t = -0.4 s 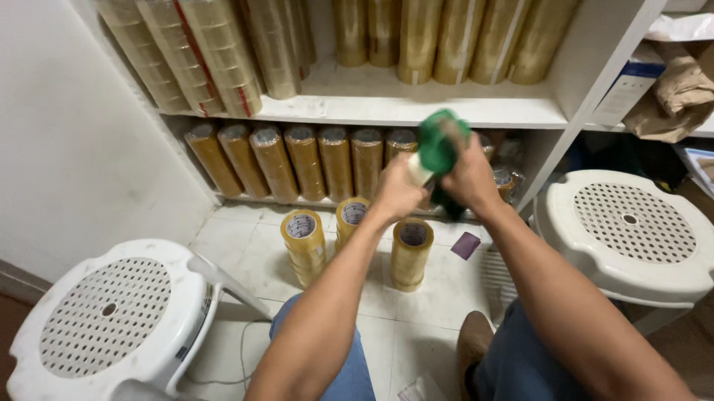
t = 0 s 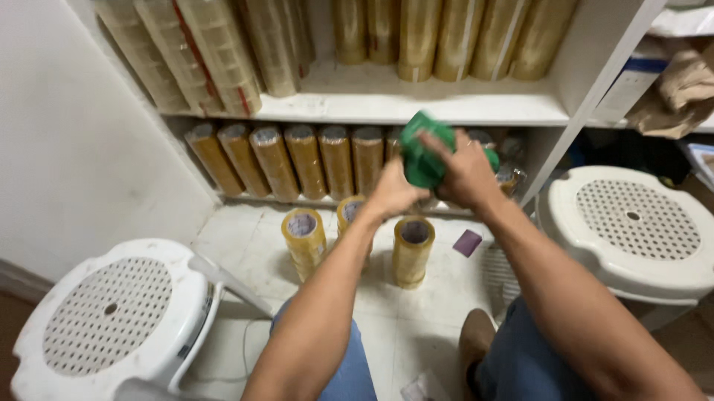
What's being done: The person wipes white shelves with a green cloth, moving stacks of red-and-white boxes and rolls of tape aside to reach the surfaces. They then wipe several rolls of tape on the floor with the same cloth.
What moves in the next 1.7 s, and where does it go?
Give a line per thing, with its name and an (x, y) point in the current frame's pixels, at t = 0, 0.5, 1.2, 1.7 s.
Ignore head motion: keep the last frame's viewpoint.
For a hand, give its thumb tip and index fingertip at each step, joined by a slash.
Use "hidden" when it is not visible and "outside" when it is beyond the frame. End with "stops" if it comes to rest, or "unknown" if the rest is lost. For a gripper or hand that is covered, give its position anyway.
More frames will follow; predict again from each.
green cloth: (427, 153) (432, 179) (439, 194) (439, 190)
roll of clear tape: (407, 160) (387, 152) (424, 142) (436, 139)
left hand: (437, 202)/(434, 171) (400, 140)/(379, 140) (432, 158)/(406, 134) (410, 136)/(393, 146)
right hand: (435, 188)/(422, 141) (443, 188)/(425, 136) (438, 172)/(461, 136) (440, 164)/(483, 114)

